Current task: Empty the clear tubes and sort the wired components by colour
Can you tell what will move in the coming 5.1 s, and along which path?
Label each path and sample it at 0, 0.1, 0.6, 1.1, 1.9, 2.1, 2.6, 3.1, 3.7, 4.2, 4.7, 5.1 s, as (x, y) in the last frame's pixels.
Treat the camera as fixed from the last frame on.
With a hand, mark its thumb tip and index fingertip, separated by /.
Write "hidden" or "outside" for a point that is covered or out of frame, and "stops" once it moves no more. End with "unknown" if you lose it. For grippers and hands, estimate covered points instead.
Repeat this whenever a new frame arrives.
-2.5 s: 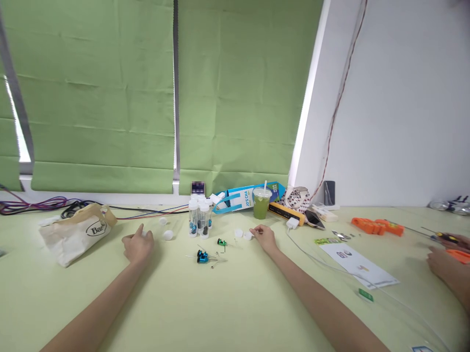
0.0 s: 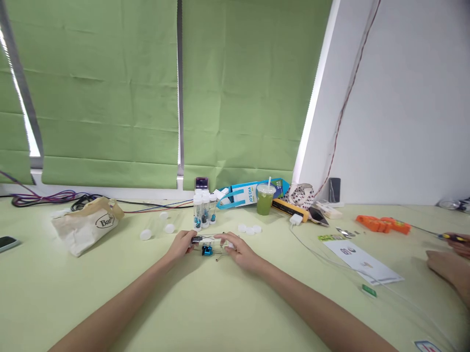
clear plastic tube: (209, 241) (207, 241) (220, 251) (215, 260) (179, 262) (165, 252) (143, 229) hidden hidden (136, 234) stops
clear plastic tube: (213, 211) (213, 211) (213, 211) (213, 211) (213, 211) (213, 211) (213, 211) (213, 211) (219, 212) (223, 244) (220, 251) (206, 252)
white tube cap: (228, 242) (229, 245) (244, 248) (247, 257) (251, 253) (259, 240) (259, 237) stops
white tube cap: (213, 198) (213, 198) (213, 198) (213, 198) (213, 198) (213, 198) (213, 198) (213, 198) (225, 203) (243, 246) (240, 251) (241, 254)
black wired components: (197, 240) (197, 240) (215, 250) (215, 260) (221, 267) stops
blue wired components: (213, 218) (213, 218) (213, 218) (213, 218) (213, 218) (213, 218) (213, 218) (213, 218) (216, 219) (212, 244) (209, 253) (202, 253)
left hand: (197, 232)/(196, 245) (197, 233)/(197, 245) (214, 240)/(209, 260) (215, 261)/(203, 269) (170, 264)/(161, 264) (153, 256)/(149, 258) (134, 237)/(129, 233) (139, 225)/(131, 225) (148, 220)/(140, 213) (217, 255)/(219, 239) (209, 245)/(207, 256) (204, 238)/(204, 257)
right hand: (227, 247)/(217, 237) (227, 247)/(217, 238) (240, 252)/(233, 248) (243, 263)/(233, 259) (246, 263)/(243, 256) (251, 245)/(252, 241) (257, 238)/(261, 241) (232, 219)/(230, 204) (224, 207)/(225, 202) (237, 232)/(239, 244) (236, 237)/(235, 246) (233, 256)/(222, 248)

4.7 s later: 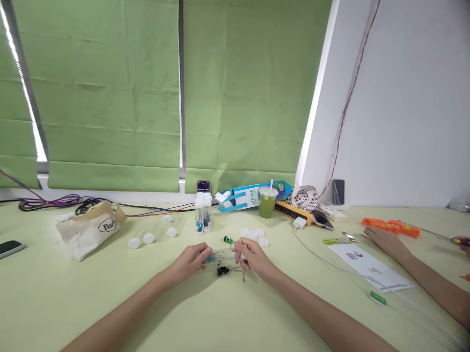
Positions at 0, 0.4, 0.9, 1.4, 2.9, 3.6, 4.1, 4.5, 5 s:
clear plastic tube: (222, 255) (207, 257) (206, 259) (197, 262) (121, 223) (121, 230) (121, 237) stops
clear plastic tube: (199, 218) (199, 218) (199, 218) (199, 218) (199, 218) (199, 218) (200, 220) (197, 225) (218, 253)
white tube cap: (242, 255) (243, 259) (242, 261) (243, 257) (270, 230) (271, 238) stops
white tube cap: (199, 202) (199, 202) (199, 202) (199, 202) (199, 202) (199, 202) (199, 203) (203, 219) (236, 253)
blue wired components: (199, 226) (199, 226) (199, 226) (199, 226) (199, 226) (199, 226) (199, 226) (195, 228) (206, 253)
left hand: (211, 249)/(209, 261) (205, 242)/(205, 262) (207, 250)/(202, 265) (199, 255)/(192, 263) (128, 221)/(117, 224) (145, 225)/(140, 222) (187, 237)/(189, 226) (200, 237)/(196, 220) (217, 257)/(211, 252)
right hand: (238, 241)/(237, 250) (235, 261)/(224, 253) (230, 265)/(223, 260) (234, 259)/(228, 261) (264, 226)/(267, 229) (246, 227)/(243, 222) (198, 213)/(196, 199) (199, 221)/(198, 215) (233, 236)/(235, 248)

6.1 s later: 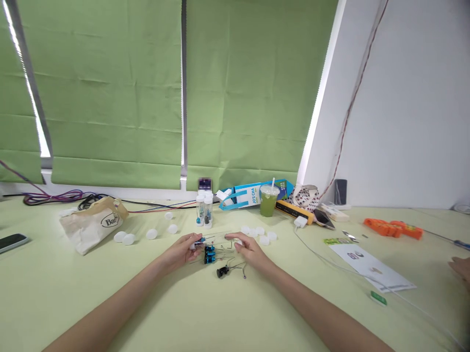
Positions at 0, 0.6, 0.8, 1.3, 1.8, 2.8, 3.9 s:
clear plastic tube: (206, 242) (208, 243) (207, 243) (208, 235) (203, 231) (156, 216) hidden
white tube cap: (238, 242) (235, 247) (234, 249) (239, 245) (240, 247) (259, 229) (248, 231)
blue wired components: (200, 242) (201, 242) (203, 244) (211, 237) (212, 238) (219, 243) (219, 243)
left hand: (203, 234)/(202, 243) (205, 232)/(200, 244) (206, 234)/(201, 246) (206, 234)/(206, 232) (203, 232)/(204, 229) (162, 213)/(153, 216) (147, 227)/(148, 225)
right hand: (235, 243)/(227, 237) (233, 252)/(222, 243) (233, 256)/(220, 245) (239, 252)/(225, 242) (241, 255)/(227, 244) (254, 223)/(253, 228) (247, 233)/(247, 228)

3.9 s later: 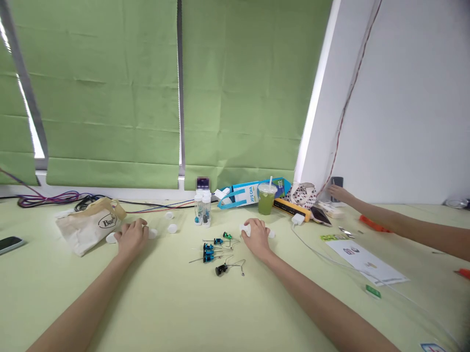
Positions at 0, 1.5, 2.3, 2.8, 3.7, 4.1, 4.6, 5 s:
clear plastic tube: (206, 212) (219, 244) (212, 245) (208, 248) (211, 248) (208, 247) (214, 249) (214, 249)
white tube cap: (206, 198) (238, 246) (234, 248) (236, 251) (240, 249) stops
dark blue and black wired components: (206, 219) (210, 244) (202, 245) (200, 247) (201, 248) (199, 247) (205, 249) (205, 250)
left hand: (146, 228)/(146, 226) (207, 241)/(207, 243) (199, 235)/(196, 248) (196, 234)/(196, 248) (198, 238)/(194, 249) (195, 237)/(190, 248) (199, 237)/(199, 251) (200, 238)/(200, 251)
right hand: (245, 232)/(245, 226) (237, 233)/(236, 242) (234, 251)/(219, 244) (233, 255)/(220, 252) (229, 254)/(227, 253) (232, 251)/(232, 253) stops

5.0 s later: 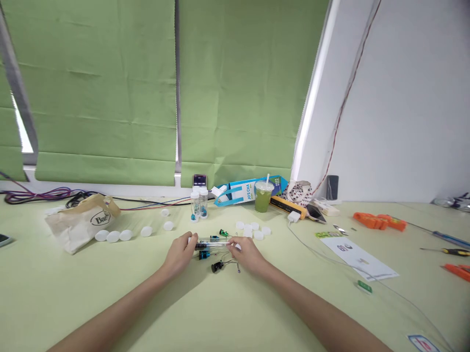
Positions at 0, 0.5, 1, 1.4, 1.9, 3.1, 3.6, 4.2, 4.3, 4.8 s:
clear plastic tube: (211, 245) (210, 244) (210, 245) (192, 237) hidden hidden (150, 226) stops
clear plastic tube: (195, 208) (195, 208) (195, 208) (195, 208) (195, 208) (195, 208) (195, 207) (200, 206) (207, 215) (214, 245)
white tube cap: (237, 246) hidden hidden hidden hidden (269, 223) hidden hidden hidden hidden
white tube cap: (195, 196) (195, 196) (195, 196) (195, 196) (195, 196) (195, 196) (195, 195) (205, 200) (218, 208) (235, 246)
blue wired components: (193, 217) (193, 217) (193, 217) (193, 217) (193, 217) (193, 217) hidden hidden hidden (204, 244)
left hand: (197, 235)/(196, 248) (199, 235)/(196, 249) (198, 235)/(197, 249) (187, 228)/(185, 241) unknown
right hand: (230, 245)/(226, 248) (232, 247)/(224, 246) (233, 245)/(225, 245) (234, 244)/(230, 250) (236, 247)/(234, 253) (264, 220)/(263, 223) (261, 233)/(266, 235) (253, 225)/(257, 229) (248, 223)/(248, 224) (235, 233)/(230, 242)

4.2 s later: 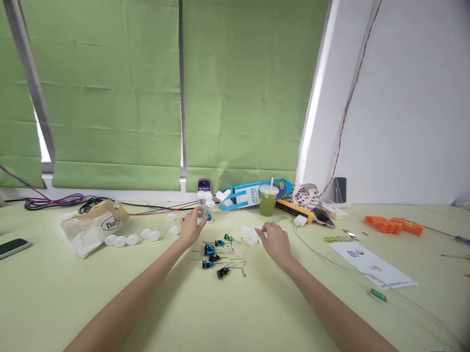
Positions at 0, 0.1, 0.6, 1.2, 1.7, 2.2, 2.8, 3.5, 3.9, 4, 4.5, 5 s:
clear plastic tube: (204, 211) (211, 220) (219, 250) (213, 248) (205, 256) (207, 256) (203, 247) (190, 235) (185, 224) (184, 225) (182, 232) hidden
white tube cap: (209, 204) (222, 213) (239, 251) (238, 243) (246, 260) (243, 275) (245, 252) (247, 251) (246, 254) (247, 252) (259, 248) (268, 245)
blue wired components: hidden hidden (208, 249) (208, 250) (200, 257) (206, 259) (212, 249) stops
left hand: (205, 219)/(203, 212) (210, 228)/(211, 218) (212, 255)/(213, 246) (209, 242)/(208, 253) (209, 242)/(202, 261) (210, 246)/(207, 261) (204, 240)/(201, 250) (193, 229)/(190, 234) (185, 226)/(183, 227) (185, 227)/(184, 228) (183, 233)/(181, 228) (191, 236)/(187, 232)
right hand: (258, 229)/(262, 233) (253, 228)/(253, 229) (239, 238)/(234, 247) (240, 240)/(236, 237) (242, 266)/(223, 252) (234, 275)/(218, 258) (235, 253)/(231, 255) (241, 252)/(237, 252) (237, 256)/(234, 258) (238, 253)/(235, 255) (244, 246)/(242, 246) (264, 228)/(264, 227)

